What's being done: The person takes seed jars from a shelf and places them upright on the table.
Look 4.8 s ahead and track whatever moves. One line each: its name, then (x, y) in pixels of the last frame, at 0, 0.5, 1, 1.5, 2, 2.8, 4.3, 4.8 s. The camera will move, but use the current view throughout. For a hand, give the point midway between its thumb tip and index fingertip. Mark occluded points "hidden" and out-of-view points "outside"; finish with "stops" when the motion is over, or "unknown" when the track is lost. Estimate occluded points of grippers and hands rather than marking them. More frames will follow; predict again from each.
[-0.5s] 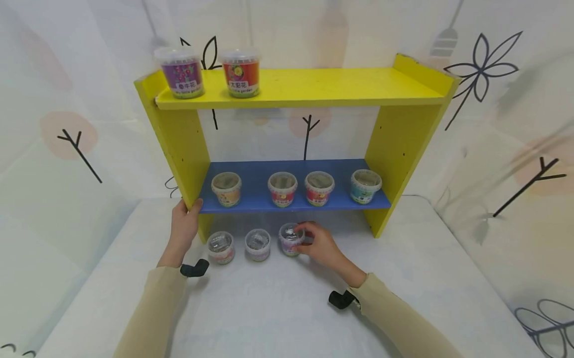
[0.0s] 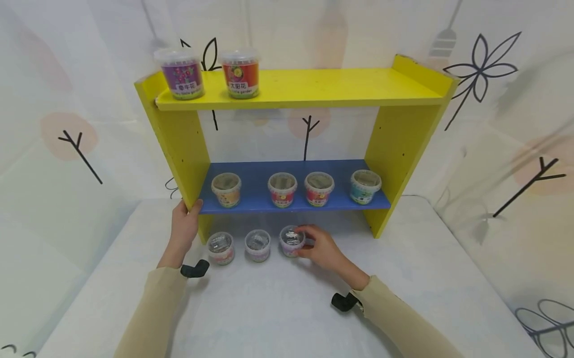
seed jar with red label: (241, 75) (241, 75) (241, 75) (241, 75) (241, 75) (241, 75) (259, 76) (278, 82)
right hand: (302, 243) (304, 240) (310, 222) (319, 164) (305, 105) (267, 60) (276, 63) (296, 70)

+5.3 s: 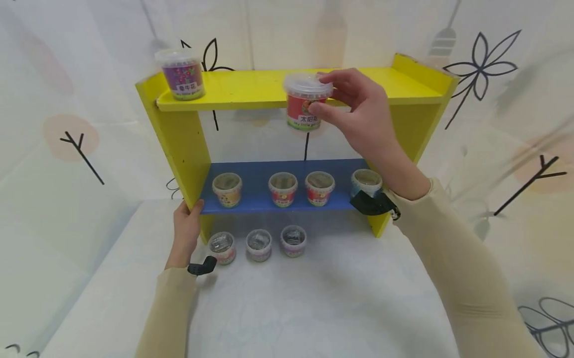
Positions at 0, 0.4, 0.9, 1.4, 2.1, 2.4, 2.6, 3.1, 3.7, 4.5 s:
seed jar with red label: (307, 101) (313, 126) (319, 149) (325, 169) (328, 205) (329, 217) (329, 225) (327, 232) (325, 237) (326, 239)
right hand: (324, 93) (331, 117) (336, 142) (344, 166) (345, 207) (346, 222) (345, 227) (342, 236) (339, 242) (340, 245)

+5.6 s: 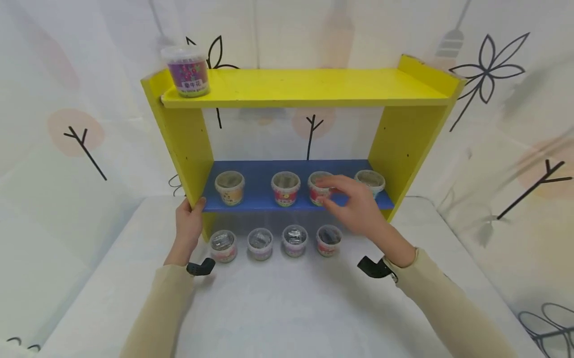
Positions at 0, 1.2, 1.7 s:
right hand: (326, 194) (232, 69) (197, 57)

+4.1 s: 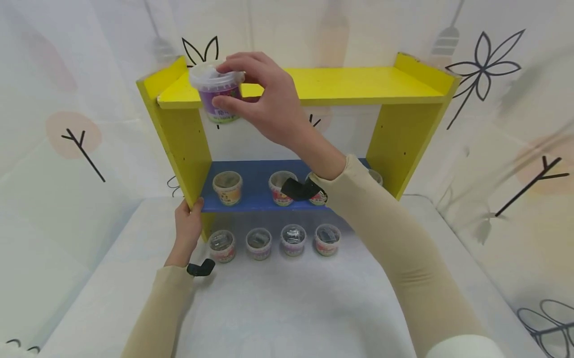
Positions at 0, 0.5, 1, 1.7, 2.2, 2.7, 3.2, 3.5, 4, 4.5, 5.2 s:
seed jar with dark purple label: (218, 92) (241, 115) (271, 139) (311, 162) (337, 181) (356, 199) (363, 209) (364, 215) (362, 225) (363, 236) (364, 241)
right hand: (226, 85) (250, 111) (281, 137) (321, 160) (347, 180) (367, 199) (373, 212) (374, 220) (370, 229) (372, 237) (373, 240)

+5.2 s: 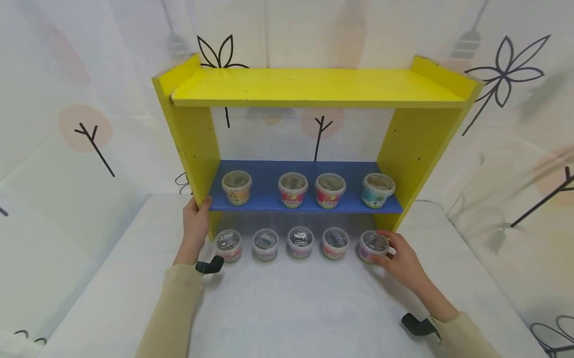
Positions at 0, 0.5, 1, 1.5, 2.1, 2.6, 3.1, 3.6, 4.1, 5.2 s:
left hand: (215, 193) (215, 192) (215, 193) (215, 192) (215, 192) (215, 193) (215, 193) (200, 198) (228, 191) (244, 180)
right hand: (382, 245) (384, 243) (399, 234) (420, 212) (414, 196) (407, 196) stops

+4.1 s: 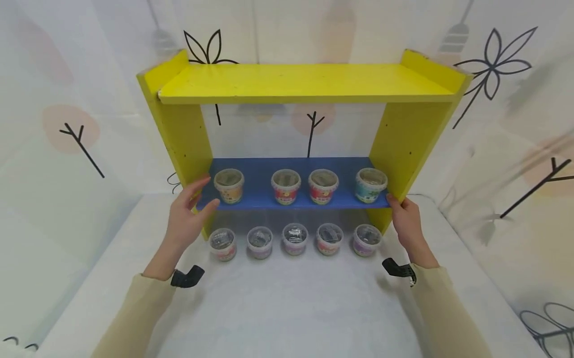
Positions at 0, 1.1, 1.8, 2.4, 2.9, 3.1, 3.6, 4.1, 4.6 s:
seed jar with pale orange label: (230, 185) (229, 186) (230, 188) (237, 196) (260, 215) (275, 227) (308, 248) (340, 254) (351, 261)
left hand: (220, 190) (236, 178) (237, 180) (245, 189) (268, 210) (285, 223) (322, 246) (353, 253) (364, 260)

